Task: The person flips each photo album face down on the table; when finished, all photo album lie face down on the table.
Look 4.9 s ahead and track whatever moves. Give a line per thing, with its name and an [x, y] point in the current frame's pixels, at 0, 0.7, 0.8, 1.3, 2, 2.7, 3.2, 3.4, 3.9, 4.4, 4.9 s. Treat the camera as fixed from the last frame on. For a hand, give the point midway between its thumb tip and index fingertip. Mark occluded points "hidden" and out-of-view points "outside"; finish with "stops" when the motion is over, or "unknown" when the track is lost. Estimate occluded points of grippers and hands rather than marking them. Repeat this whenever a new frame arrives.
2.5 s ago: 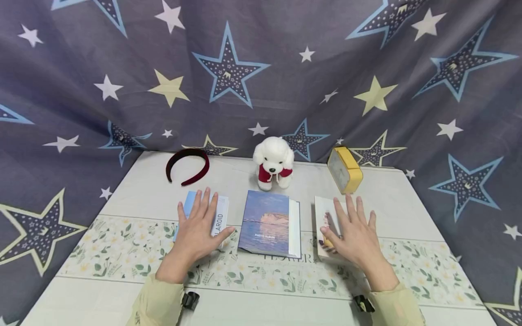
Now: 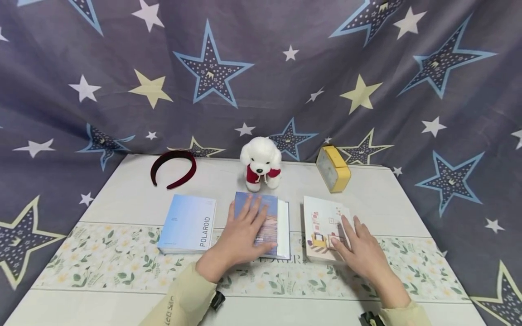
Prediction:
left hand: [266, 222] [300, 234] [303, 237] [313, 241] [312, 245] unknown
right hand: [332, 227] [340, 233] [340, 234] [339, 233] [344, 231] [358, 224] [362, 225] [362, 226] [357, 226] [361, 229] [352, 225]

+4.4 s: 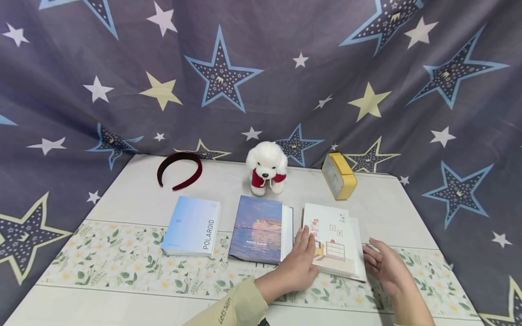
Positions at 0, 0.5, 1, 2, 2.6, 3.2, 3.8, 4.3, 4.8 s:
white illustrated photo album: [331, 240] [331, 237] [329, 233] [325, 225] [318, 225] [317, 226] [328, 227] [334, 229] [336, 235]
left hand: [311, 249] [316, 247] [319, 244] [326, 230] [317, 224] [301, 223] [303, 228] [311, 236] [314, 244]
right hand: [367, 238] [357, 234] [352, 228] [343, 226] [325, 232] [319, 239] [338, 235] [346, 235] [347, 240]

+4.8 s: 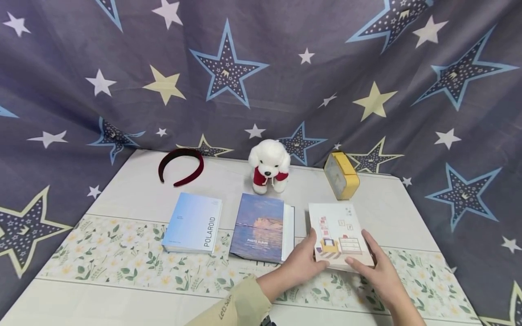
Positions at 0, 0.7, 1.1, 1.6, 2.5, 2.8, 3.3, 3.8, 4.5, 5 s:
left hand: [316, 243] [315, 248] [318, 253] [314, 251] [263, 229] [253, 229] [250, 229] [250, 230] stops
right hand: [349, 240] [348, 245] [344, 250] [330, 245] [298, 231] [289, 227] [283, 229] [283, 228] [290, 225] [292, 224]

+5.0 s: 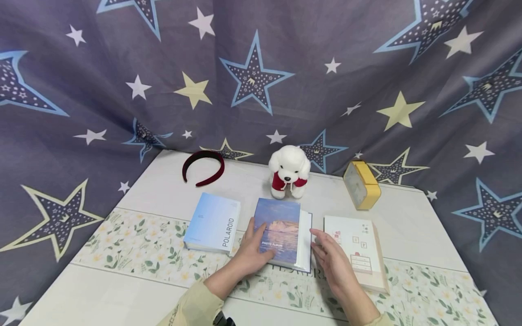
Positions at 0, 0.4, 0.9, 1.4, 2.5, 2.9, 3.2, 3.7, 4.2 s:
purple seascape photo album: [281, 235] [280, 235] [281, 233] [282, 231] [281, 227] [278, 224] [271, 224] stops
left hand: [265, 236] [265, 236] [266, 236] [267, 231] [281, 224] [278, 222] [268, 219] [249, 213] [245, 212]
right hand: [310, 230] [310, 230] [313, 227] [317, 227] [306, 224] [295, 224] [282, 230] [276, 237] [278, 239]

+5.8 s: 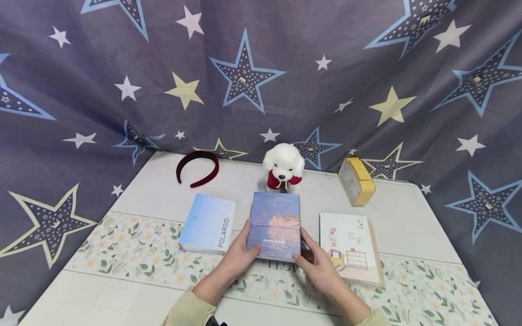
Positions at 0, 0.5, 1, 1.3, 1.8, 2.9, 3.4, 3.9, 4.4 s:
left hand: [252, 228] [252, 229] [250, 232] [250, 233] [248, 234] [219, 219] [201, 219] [199, 222] [202, 227]
right hand: [290, 238] [291, 237] [290, 240] [289, 242] [289, 243] [269, 233] [250, 232] [234, 233] [227, 237]

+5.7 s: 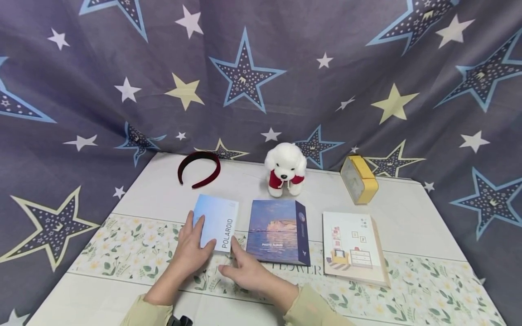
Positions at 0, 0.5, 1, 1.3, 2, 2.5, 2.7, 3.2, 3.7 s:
light blue Polaroid photo album: [212, 225] [212, 224] [213, 225] [213, 224] [211, 223] [212, 220] [212, 219] [206, 218] [201, 217]
left hand: [204, 228] [203, 227] [200, 225] [199, 225] [197, 224] [205, 221] [209, 220] [203, 213] [183, 207]
right hand: [220, 247] [224, 240] [231, 237] [230, 235] [231, 230] [228, 228] [227, 228] [217, 232] [214, 235]

